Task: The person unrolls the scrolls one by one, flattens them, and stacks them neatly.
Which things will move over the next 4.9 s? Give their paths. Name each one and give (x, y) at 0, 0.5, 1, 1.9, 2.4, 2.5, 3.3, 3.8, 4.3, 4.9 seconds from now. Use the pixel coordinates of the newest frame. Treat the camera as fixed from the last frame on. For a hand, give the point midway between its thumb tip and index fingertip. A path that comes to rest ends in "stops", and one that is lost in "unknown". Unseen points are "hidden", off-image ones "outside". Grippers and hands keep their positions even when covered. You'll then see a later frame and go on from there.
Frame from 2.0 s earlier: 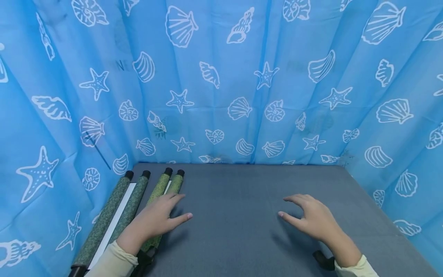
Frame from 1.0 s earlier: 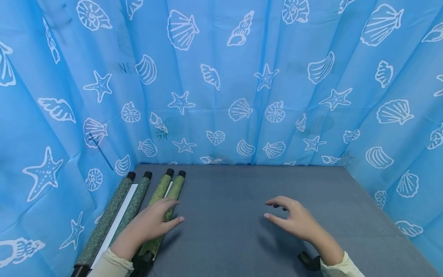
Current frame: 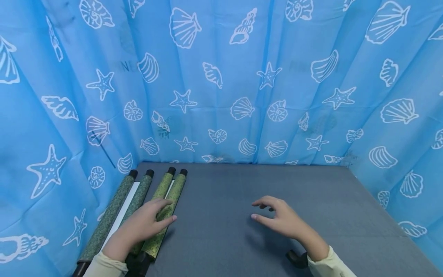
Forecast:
left hand: (180, 209) (174, 209) (170, 210) (164, 211) stops
right hand: (256, 211) (250, 210) (244, 212) (232, 216) (225, 220) (223, 220) (209, 218) (202, 218) (194, 219) (181, 221)

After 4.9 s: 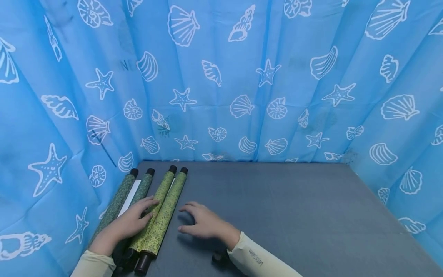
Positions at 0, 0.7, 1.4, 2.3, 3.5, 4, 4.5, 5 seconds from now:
light green patterned scroll: (162, 208) (162, 208) (164, 208) (166, 208) (176, 206) (189, 204) (204, 202) (217, 204)
left hand: (162, 208) (162, 208) (164, 207) (167, 207) (179, 204) (191, 203) (206, 202) (220, 203)
right hand: (182, 218) (172, 218) (170, 213) (168, 210) (179, 206) (192, 204) (207, 204) (221, 206)

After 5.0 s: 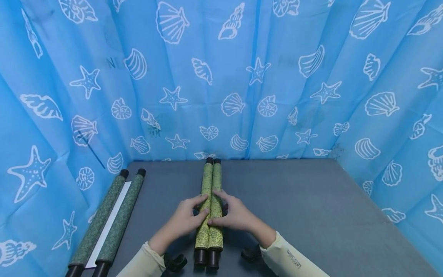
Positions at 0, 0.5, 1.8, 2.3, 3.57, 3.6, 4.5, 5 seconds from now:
light green patterned scroll: (210, 202) (223, 203) (245, 209) stops
left hand: (213, 202) (226, 203) (251, 207) (253, 207) (252, 212) (252, 212) (247, 217) (243, 217)
right hand: (215, 204) (226, 205) (252, 210) (255, 209) (255, 214) (255, 214) (258, 215) (260, 214)

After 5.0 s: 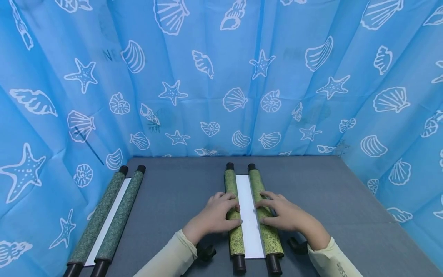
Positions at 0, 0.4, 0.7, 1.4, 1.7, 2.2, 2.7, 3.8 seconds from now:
left hand: (245, 217) (244, 214) (242, 213) (239, 215) (239, 216) (236, 218) (232, 216) (227, 215)
right hand: (261, 214) (263, 213) (264, 211) (267, 212) (268, 211) (268, 211) (271, 213) (278, 210)

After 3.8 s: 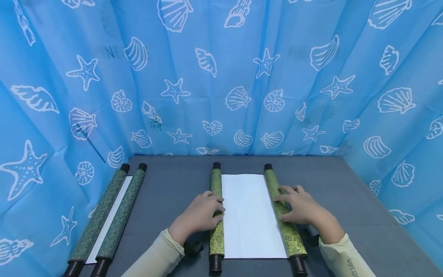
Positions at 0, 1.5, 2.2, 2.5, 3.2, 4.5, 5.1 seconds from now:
left hand: (229, 215) (223, 211) (223, 210) (216, 210) (213, 210) (208, 208) (206, 208)
right hand: (280, 210) (297, 206) (295, 209) (295, 207) (298, 208) (308, 207) (312, 208)

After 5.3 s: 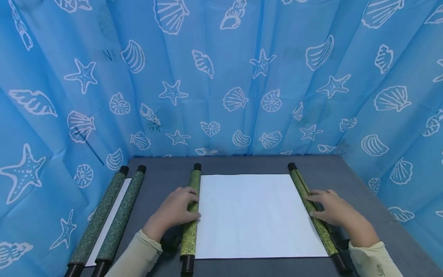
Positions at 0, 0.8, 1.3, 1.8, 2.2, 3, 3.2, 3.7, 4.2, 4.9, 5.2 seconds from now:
left hand: (205, 209) (194, 208) (192, 207) (187, 208) (182, 209) (183, 211) (182, 210) (179, 209) stops
right hand: (311, 206) (319, 204) (319, 209) stops

